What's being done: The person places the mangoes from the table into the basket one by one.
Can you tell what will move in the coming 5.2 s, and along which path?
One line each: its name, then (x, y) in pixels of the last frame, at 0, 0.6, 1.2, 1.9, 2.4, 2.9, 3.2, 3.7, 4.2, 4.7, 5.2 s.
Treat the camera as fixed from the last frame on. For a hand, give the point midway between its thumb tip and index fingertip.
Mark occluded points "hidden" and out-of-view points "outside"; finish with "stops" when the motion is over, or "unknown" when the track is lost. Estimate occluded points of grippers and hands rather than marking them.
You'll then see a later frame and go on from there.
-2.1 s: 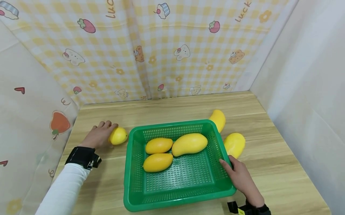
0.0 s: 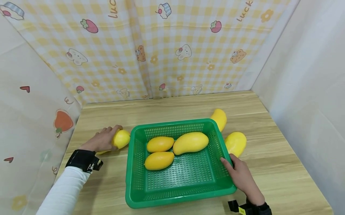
large yellow mango: (118, 140) (117, 127) (123, 119) (148, 122) (165, 129) (181, 135) (191, 143) (195, 148) (200, 157) (202, 157) (196, 160)
left hand: (116, 140) (113, 128) (121, 118) (145, 124) (164, 130) (182, 138) (190, 145) (202, 158) (208, 164) (210, 166) (209, 166)

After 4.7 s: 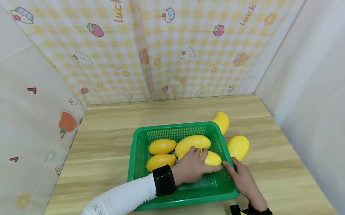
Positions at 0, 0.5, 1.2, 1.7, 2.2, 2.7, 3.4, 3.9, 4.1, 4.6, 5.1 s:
large yellow mango: (204, 159) (199, 162) (197, 163) (196, 164) (197, 163) (197, 165) stops
left hand: (212, 169) (211, 169) (210, 171) (211, 176) (211, 171) (210, 171) (200, 159) (176, 139) (160, 133) (128, 139) (133, 153)

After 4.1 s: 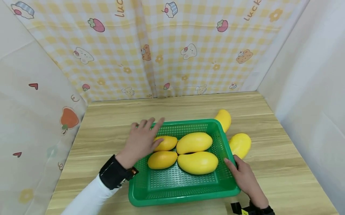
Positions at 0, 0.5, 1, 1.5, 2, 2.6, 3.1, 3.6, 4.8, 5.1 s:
large plump yellow mango: (239, 146) (239, 146) (239, 146) (239, 146) (239, 146) (239, 146) (238, 148) (239, 146) (244, 147) (249, 140)
left hand: (161, 130) (130, 136) (135, 150) (135, 156) (137, 159) stops
right hand: (224, 160) (224, 160) (224, 160) (224, 161) (233, 157) (247, 153) (238, 151) (237, 148) (249, 151) (253, 144)

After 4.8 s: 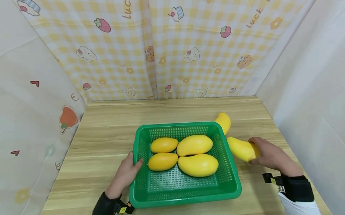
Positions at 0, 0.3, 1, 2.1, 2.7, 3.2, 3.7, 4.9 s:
large plump yellow mango: (244, 150) (249, 143) (232, 146) (206, 172) (205, 179) stops
right hand: (248, 153) (253, 147) (237, 149) (211, 173) (208, 179) (210, 182) (208, 182) (207, 181)

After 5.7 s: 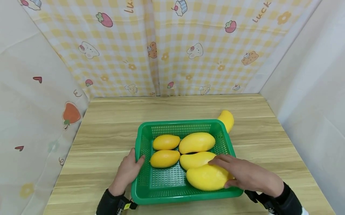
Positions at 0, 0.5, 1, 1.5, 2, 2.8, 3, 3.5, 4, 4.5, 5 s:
large golden-yellow mango: (226, 121) (226, 121) (226, 121) (226, 121) (226, 122) (225, 125) (226, 125) (227, 123) (226, 111) (201, 121) (185, 130)
right hand: (215, 177) (215, 173) (227, 145) (230, 133) (228, 124) (223, 126) (223, 126) (228, 125) (228, 112) (201, 121) (185, 131)

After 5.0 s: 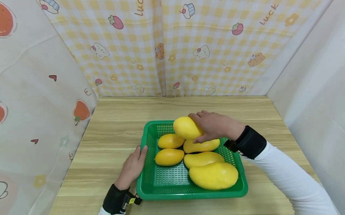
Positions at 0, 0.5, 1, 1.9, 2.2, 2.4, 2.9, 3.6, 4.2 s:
large golden-yellow mango: (190, 128) (182, 137) (175, 148) (162, 172) (164, 176) (164, 175) (166, 177) (167, 176) (169, 176)
right hand: (190, 130) (181, 139) (175, 151) (163, 175) (164, 179) (163, 178) (165, 180) (165, 176) (182, 162)

